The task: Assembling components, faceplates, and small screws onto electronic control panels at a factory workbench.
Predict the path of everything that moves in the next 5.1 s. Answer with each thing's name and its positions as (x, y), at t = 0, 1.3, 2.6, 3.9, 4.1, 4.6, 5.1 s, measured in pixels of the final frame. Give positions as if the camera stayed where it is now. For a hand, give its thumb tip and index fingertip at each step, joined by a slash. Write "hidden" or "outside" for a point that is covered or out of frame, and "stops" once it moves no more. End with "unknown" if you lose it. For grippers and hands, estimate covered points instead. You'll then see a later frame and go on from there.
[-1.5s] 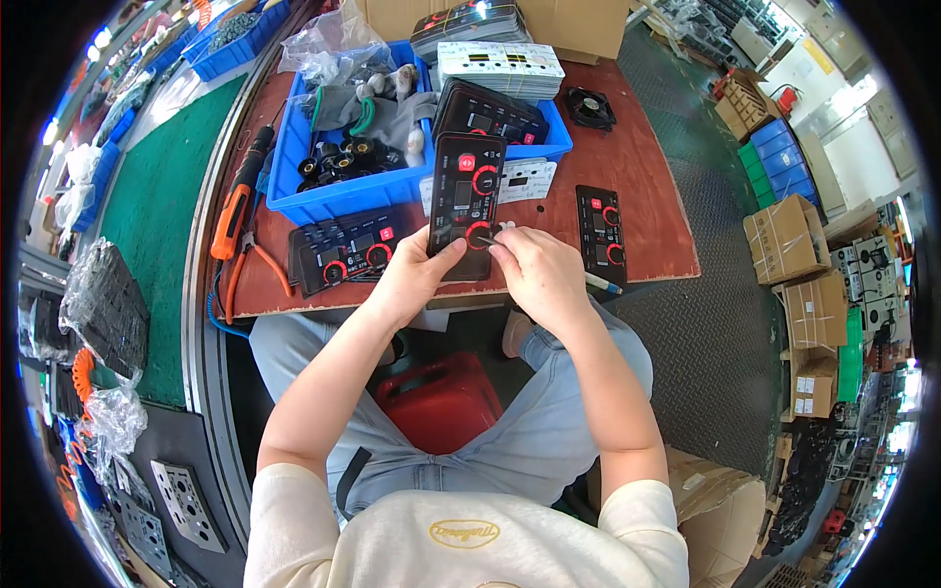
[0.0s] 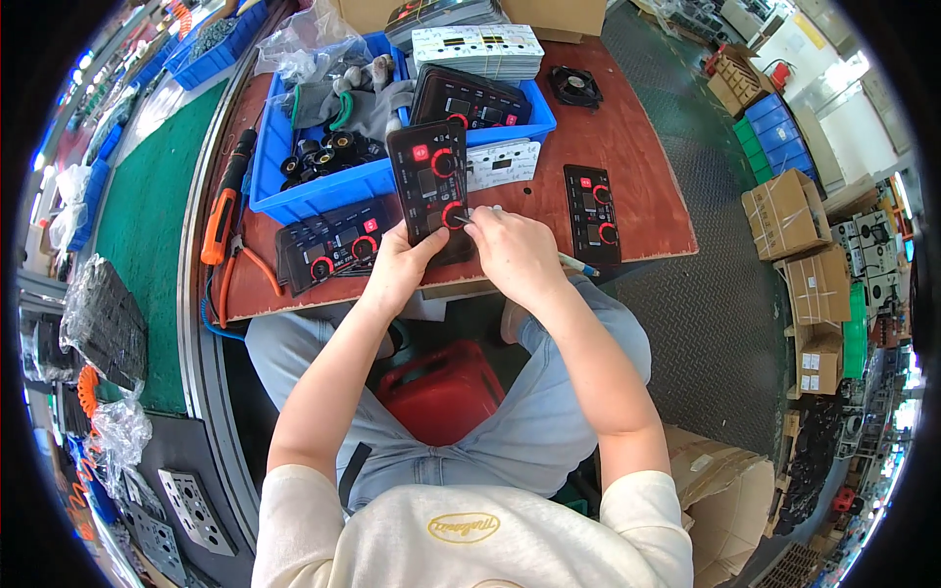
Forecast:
pen-shaped craft knife: (566, 260) (502, 219) (378, 329) (512, 243) (508, 247) (517, 278) (586, 225)
black faceplate with red dials: (432, 188) (439, 181) (152, 289) (411, 194) (405, 194) (438, 180) (538, 190)
black faceplate with red dials: hidden (395, 179) (240, 282) hidden hidden (383, 197) (416, 206)
left hand: (446, 230)/(451, 217) (452, 227)/(446, 209) (211, 290)/(218, 270) (435, 230)/(443, 221) (431, 229)/(439, 219) (391, 221)/(407, 210) (419, 228)/(439, 218)
right hand: (474, 229)/(483, 226) (469, 224)/(485, 216) (344, 267)/(343, 281) (470, 239)/(477, 228) (464, 243)/(476, 236) (490, 230)/(501, 229) (550, 221)/(578, 206)

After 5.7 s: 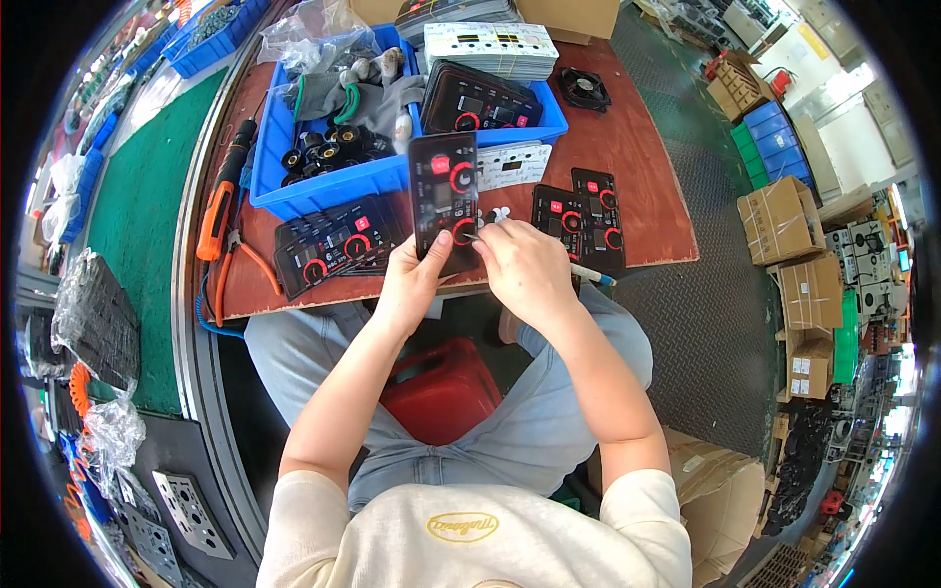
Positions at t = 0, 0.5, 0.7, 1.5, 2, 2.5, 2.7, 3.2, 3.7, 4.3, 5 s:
pen-shaped craft knife: (576, 270) (587, 277) (538, 234) (576, 240) (576, 234) (594, 241) (583, 276) (536, 268) (587, 282) (543, 275) (572, 259)
black faceplate with red dials: (559, 220) (559, 220) (559, 220) (559, 220) (559, 220) (553, 245) (533, 245) (490, 216) (485, 201) (476, 194) (334, 246)
black faceplate with red dials: (444, 203) (444, 199) (458, 198) (341, 245) (352, 238) (339, 247) (339, 247) (339, 247) (339, 247) (339, 247) hidden
left hand: (446, 234)/(458, 235) (448, 227)/(464, 225) (452, 220)/(476, 217) (323, 267)/(318, 237) (359, 259)/(356, 221) (536, 275)/(542, 289) (506, 285)/(513, 288) (467, 256)/(480, 245) (461, 247)/(470, 230) (455, 231)/(474, 227) (305, 267)/(293, 249)
right hand: (482, 246)/(493, 246) (496, 235)/(502, 226) (500, 231)/(490, 212) (494, 210)/(491, 204) (495, 209)/(495, 199) (570, 230)/(571, 226) (553, 269)/(566, 276) (509, 266)/(530, 255) (490, 247)/(500, 246) (499, 239)/(487, 224) (494, 218)/(497, 211)

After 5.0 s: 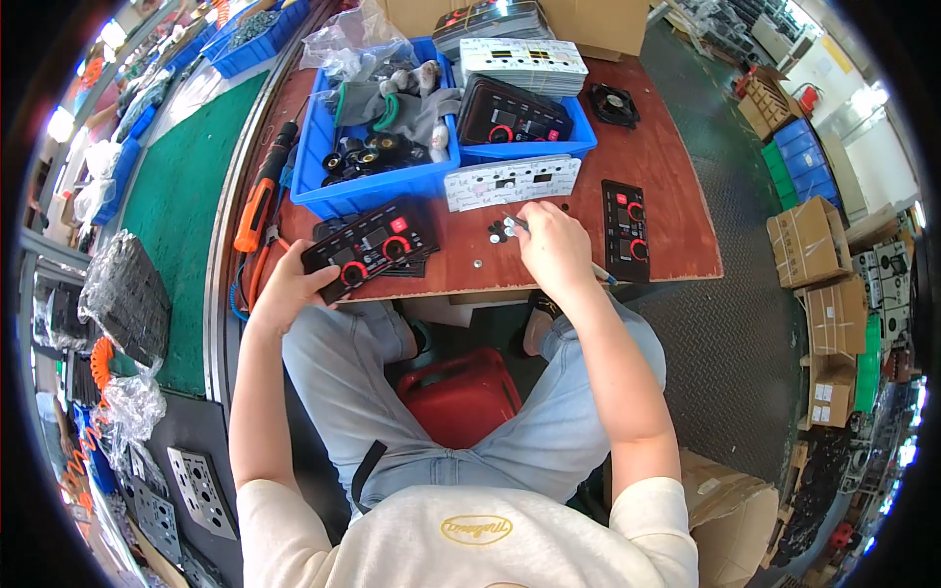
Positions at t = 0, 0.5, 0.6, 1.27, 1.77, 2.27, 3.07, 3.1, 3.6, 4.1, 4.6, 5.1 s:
pen-shaped craft knife: (594, 270) (657, 271) (659, 276) (577, 326) (616, 296) (621, 282) (542, 228) (542, 227) (541, 244) (610, 269) (564, 237) (584, 248)
black faceplate with red dials: (626, 231) (622, 229) (626, 232) (519, 252) (468, 218) (480, 194) (468, 208) (467, 209) (477, 251) (476, 253) (478, 255) (444, 243)
left hand: (336, 267)/(325, 249) (352, 265)/(331, 229) (421, 293)/(414, 260) (523, 291)/(534, 282) (485, 259)/(493, 248) (486, 243)/(494, 236) (467, 247)/(472, 236) (466, 248)/(470, 237) (480, 254)/(487, 246) (478, 253)/(487, 243) (483, 248)/(487, 232) (449, 238)/(447, 211)
right hand: (519, 228)/(522, 222) (640, 255)/(664, 258) (639, 263)/(664, 262) (549, 313)/(570, 299) (517, 263)/(531, 258) (522, 246)/(529, 236) (526, 228)/(528, 218) (527, 228)/(529, 218) (504, 242)/(521, 234) (511, 242)/(519, 239) (529, 238)/(531, 226) (532, 227)/(535, 221)

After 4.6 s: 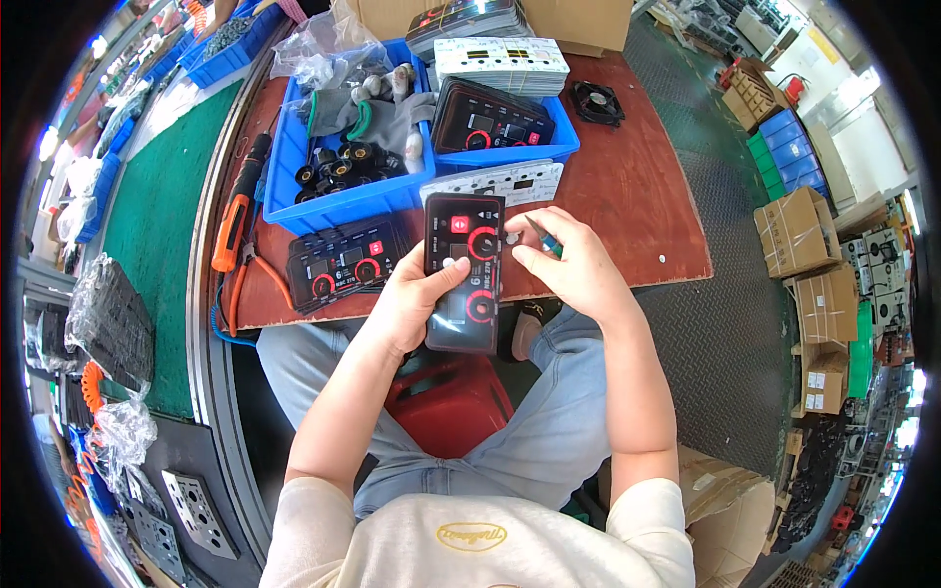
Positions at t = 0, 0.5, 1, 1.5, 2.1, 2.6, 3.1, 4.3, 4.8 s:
pen-shaped craft knife: (553, 247) (574, 256) (555, 249) (536, 242) (503, 265) (496, 267) (574, 187) (562, 191) (558, 191)
black faceplate with red dials: (463, 272) (426, 260) (446, 259) (360, 259) (359, 256) (348, 257) (337, 260) stops
left hand: (469, 260)/(472, 243) (433, 252)/(430, 222) (457, 260)/(449, 230) (371, 266)/(373, 232) (361, 257)/(358, 234) (354, 275)/(347, 269) (443, 269)/(445, 260) (443, 251)/(436, 220) (431, 240)/(422, 216)
right hand: (517, 249)/(518, 236) (520, 235)/(523, 228) (472, 260)/(457, 248) (510, 236)/(514, 227) (426, 280)/(398, 255) (421, 282)/(396, 256) (553, 183)/(557, 159) (545, 182)/(556, 172) (544, 189)/(553, 175)

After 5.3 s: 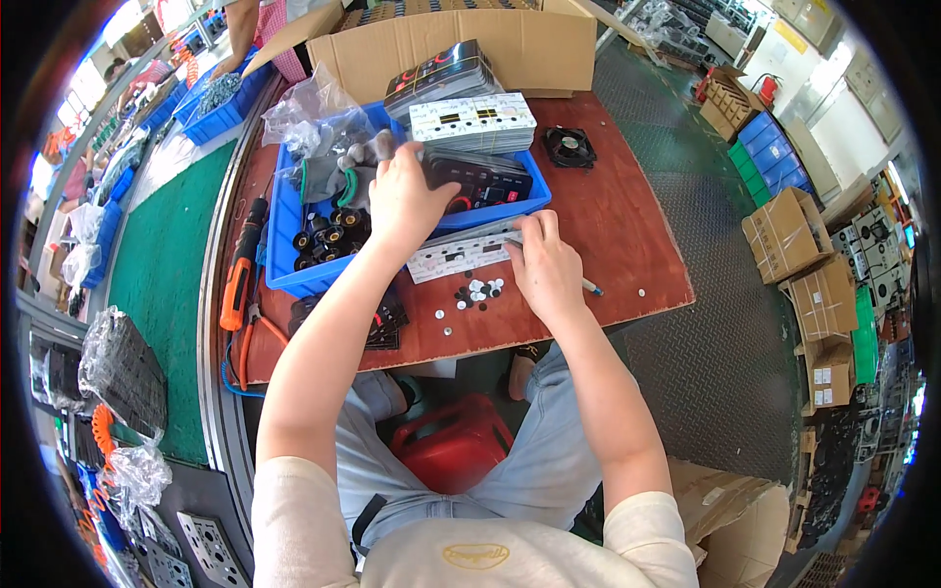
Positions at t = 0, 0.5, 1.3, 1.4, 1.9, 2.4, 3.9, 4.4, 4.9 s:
pen-shaped craft knife: (585, 284) (634, 299) (694, 319) (701, 313) (472, 306) hidden hidden hidden hidden
loose pile of black faceplates: (360, 319) (360, 319) (360, 319) (360, 319) (361, 320) (362, 327) (347, 355) (346, 340) (490, 163)
stack of black faceplates: (479, 182) (469, 152) (624, 272) stops
left hand: (448, 187)/(410, 144) (439, 160)/(418, 136) (550, 314)/(538, 276) (481, 331)/(476, 301) (356, 359)/(323, 294) (353, 366)/(326, 304) (329, 382)/(333, 373) (327, 369)/(307, 348) (402, 234)/(375, 196)
right hand: (511, 248)/(520, 229) (536, 231)/(565, 206) (655, 270)/(661, 278) (656, 269)/(667, 273) (448, 316)/(459, 297) (396, 324)/(412, 285) (394, 335)/(401, 301) (398, 326)/(397, 297) (550, 168)/(555, 136)

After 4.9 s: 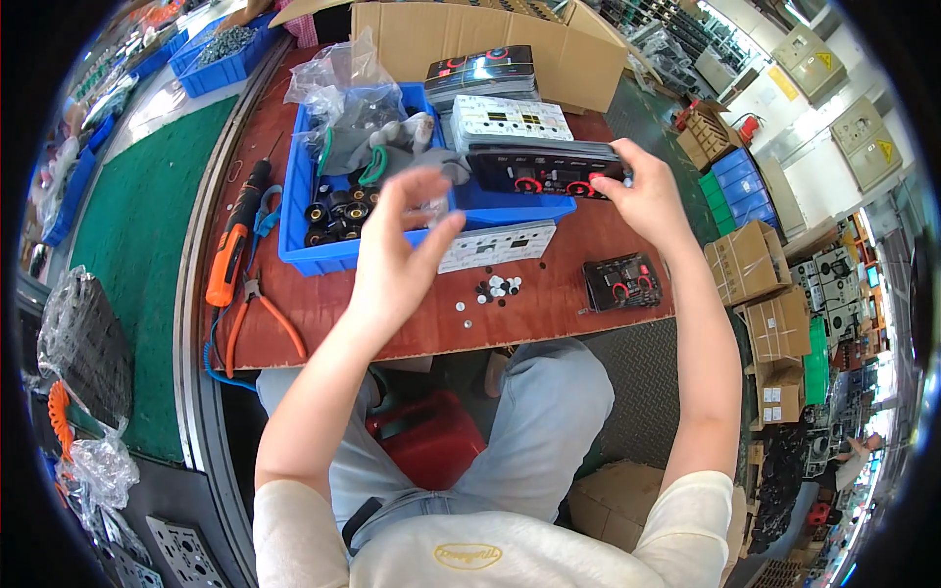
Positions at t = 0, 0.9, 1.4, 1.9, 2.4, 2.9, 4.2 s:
pen-shaped craft knife: hidden hidden (536, 266) (496, 344) (484, 381) (483, 368) (503, 344)
loose pile of black faceplates: (544, 168) (522, 185) stops
thin bunch of white-backed faceplates: (497, 245) (495, 250) (382, 296) (346, 322) (373, 338) (383, 330) (439, 286)
left hand: (457, 221)/(435, 178) (448, 269)/(433, 255) (343, 312)/(333, 300) (378, 334)/(372, 324) (394, 338)/(374, 332) (391, 337)/(377, 327) (445, 320)/(409, 271)
right hand: (591, 183)/(598, 155) (540, 235)/(540, 219) (448, 283)/(442, 268) (405, 352)/(411, 348) (414, 370)/(417, 347) (422, 354)/(418, 348) (469, 327)/(474, 326)

